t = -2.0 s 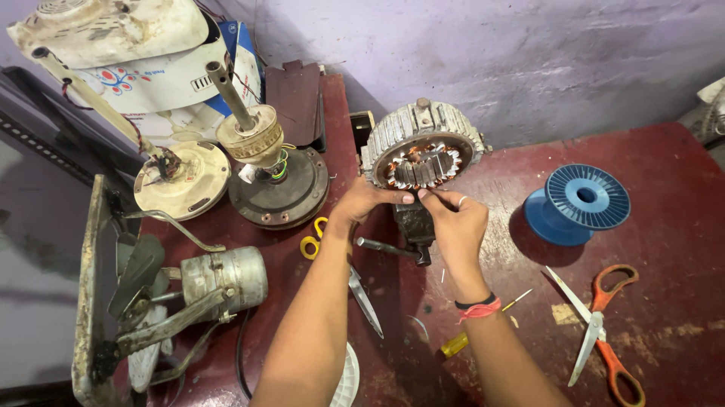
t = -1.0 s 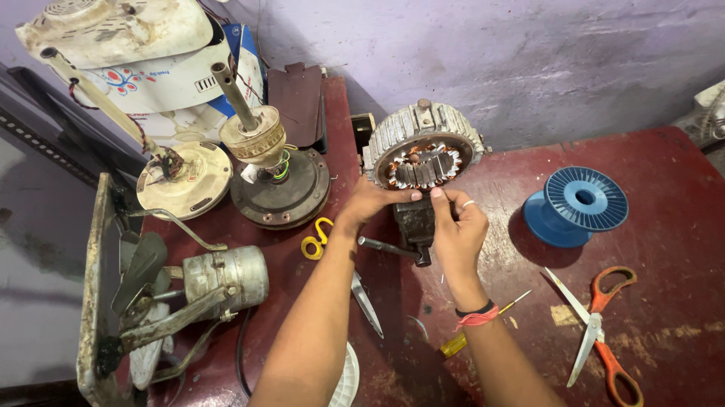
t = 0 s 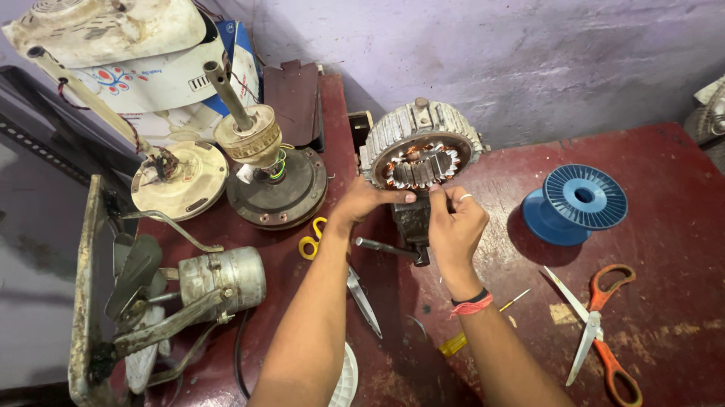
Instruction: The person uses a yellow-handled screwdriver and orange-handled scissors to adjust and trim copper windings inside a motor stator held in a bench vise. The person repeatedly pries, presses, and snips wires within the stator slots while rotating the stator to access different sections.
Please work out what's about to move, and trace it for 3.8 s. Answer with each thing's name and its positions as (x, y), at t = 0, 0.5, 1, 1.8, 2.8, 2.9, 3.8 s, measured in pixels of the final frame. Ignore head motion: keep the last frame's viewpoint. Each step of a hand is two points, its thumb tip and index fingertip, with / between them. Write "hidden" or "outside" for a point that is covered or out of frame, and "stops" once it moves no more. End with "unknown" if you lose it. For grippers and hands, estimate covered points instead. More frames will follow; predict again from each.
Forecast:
left hand: (411, 200)/(409, 164) (412, 199)/(409, 161) (415, 197)/(406, 157) (414, 198)/(406, 155) (420, 195)/(412, 157) (419, 198)/(407, 154) (432, 197)/(424, 195)
right hand: (437, 185)/(437, 201) (442, 198)/(440, 216) (441, 204)/(441, 223) (421, 187)/(424, 159) (426, 190)/(426, 153) (428, 193)/(427, 153) (438, 196)/(433, 159)

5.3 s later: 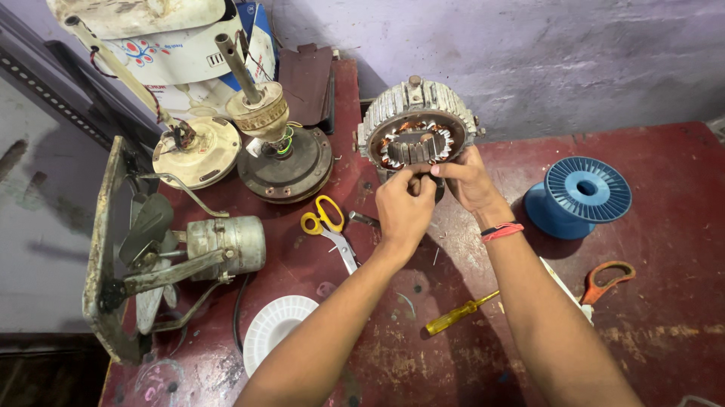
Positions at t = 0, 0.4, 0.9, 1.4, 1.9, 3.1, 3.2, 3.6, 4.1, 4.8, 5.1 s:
left hand: (426, 177)/(426, 169) (421, 186)/(420, 171) (421, 181)/(419, 163) (424, 184)/(424, 167) (452, 195)/(430, 185) (430, 172)/(425, 164) (429, 174)/(424, 165) (433, 168)/(429, 165) (426, 186)/(423, 177) (446, 201)/(443, 208) (441, 208)/(437, 226)

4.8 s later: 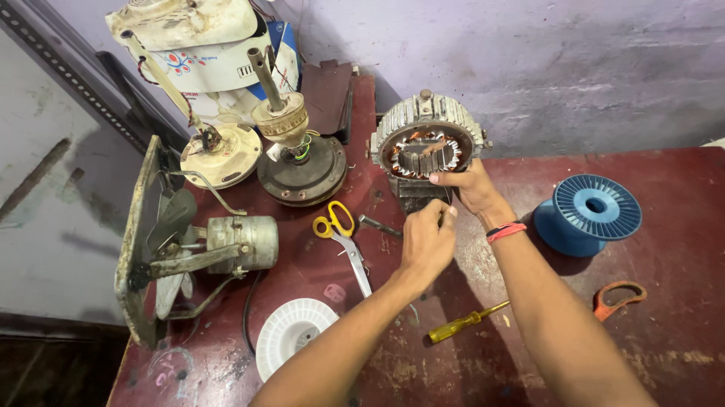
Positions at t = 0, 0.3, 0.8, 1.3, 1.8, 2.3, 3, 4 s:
left hand: (451, 210)/(448, 217) (446, 217)/(442, 234) (443, 242)/(438, 251) (449, 284)/(467, 294) (400, 381)/(404, 381) (450, 200)/(450, 201) (432, 317)/(444, 316) (428, 182)/(415, 141)

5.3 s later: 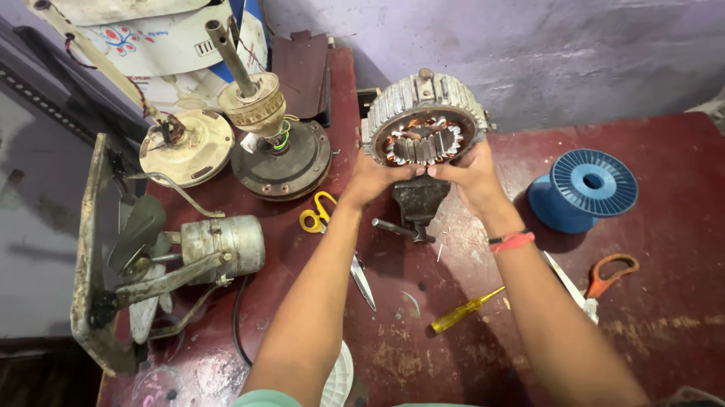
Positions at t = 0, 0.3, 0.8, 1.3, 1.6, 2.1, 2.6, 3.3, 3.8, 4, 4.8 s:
right hand: (433, 169)/(445, 129) (439, 177)/(454, 169) (459, 287)/(468, 297) (523, 355)/(531, 353) (469, 204)/(445, 185) (438, 193)/(432, 181) (443, 220)/(437, 218) (485, 400)/(456, 376) (554, 149)/(567, 145) (459, 171)/(487, 111) (433, 174)/(435, 135)

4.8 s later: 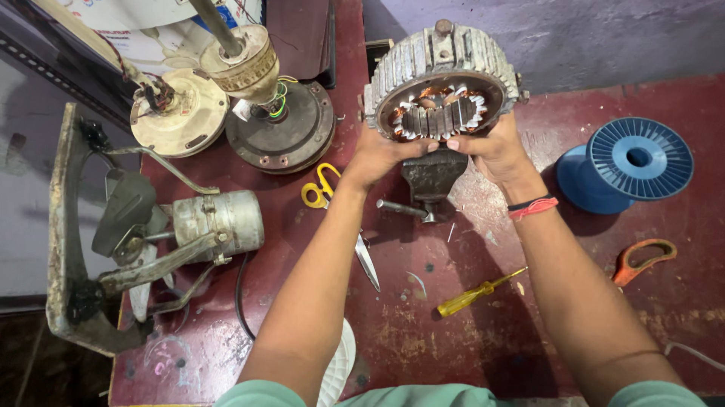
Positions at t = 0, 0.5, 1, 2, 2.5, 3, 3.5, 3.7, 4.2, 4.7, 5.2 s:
right hand: (450, 145)/(454, 98) (445, 139)/(455, 95) (445, 142)/(462, 89) (471, 281)/(470, 279) (493, 379)/(488, 374) (493, 179)/(450, 160) (451, 213)/(442, 207) (444, 260)/(440, 260) (433, 340)/(421, 332) outside (566, 303)/(551, 263)

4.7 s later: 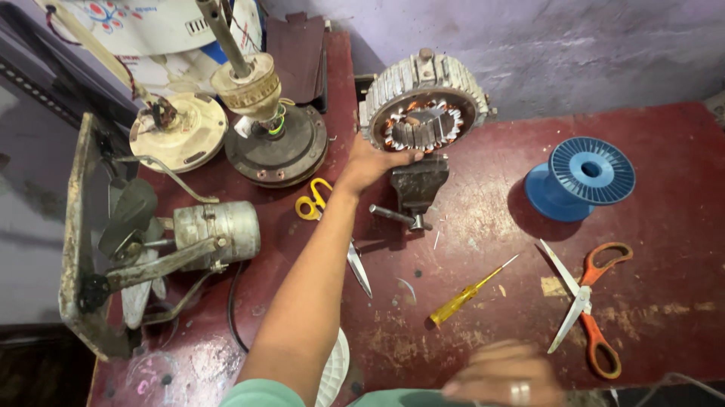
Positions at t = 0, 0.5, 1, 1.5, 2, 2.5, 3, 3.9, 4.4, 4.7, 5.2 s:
yellow-handled screwdriver: (472, 291) (472, 291) (505, 260) (572, 212) (464, 193) (465, 201) (452, 196) (447, 175) (482, 217) (460, 210) (418, 175)
right hand: (480, 406)/(462, 388) (541, 291)/(525, 255) (520, 273)/(513, 265) (519, 182)/(527, 180) (460, 185)/(463, 181) (453, 188)/(458, 187) (439, 177)/(443, 176) (441, 177)/(443, 173) (445, 188)/(450, 191) (429, 185)/(435, 184) (416, 167)/(419, 166)

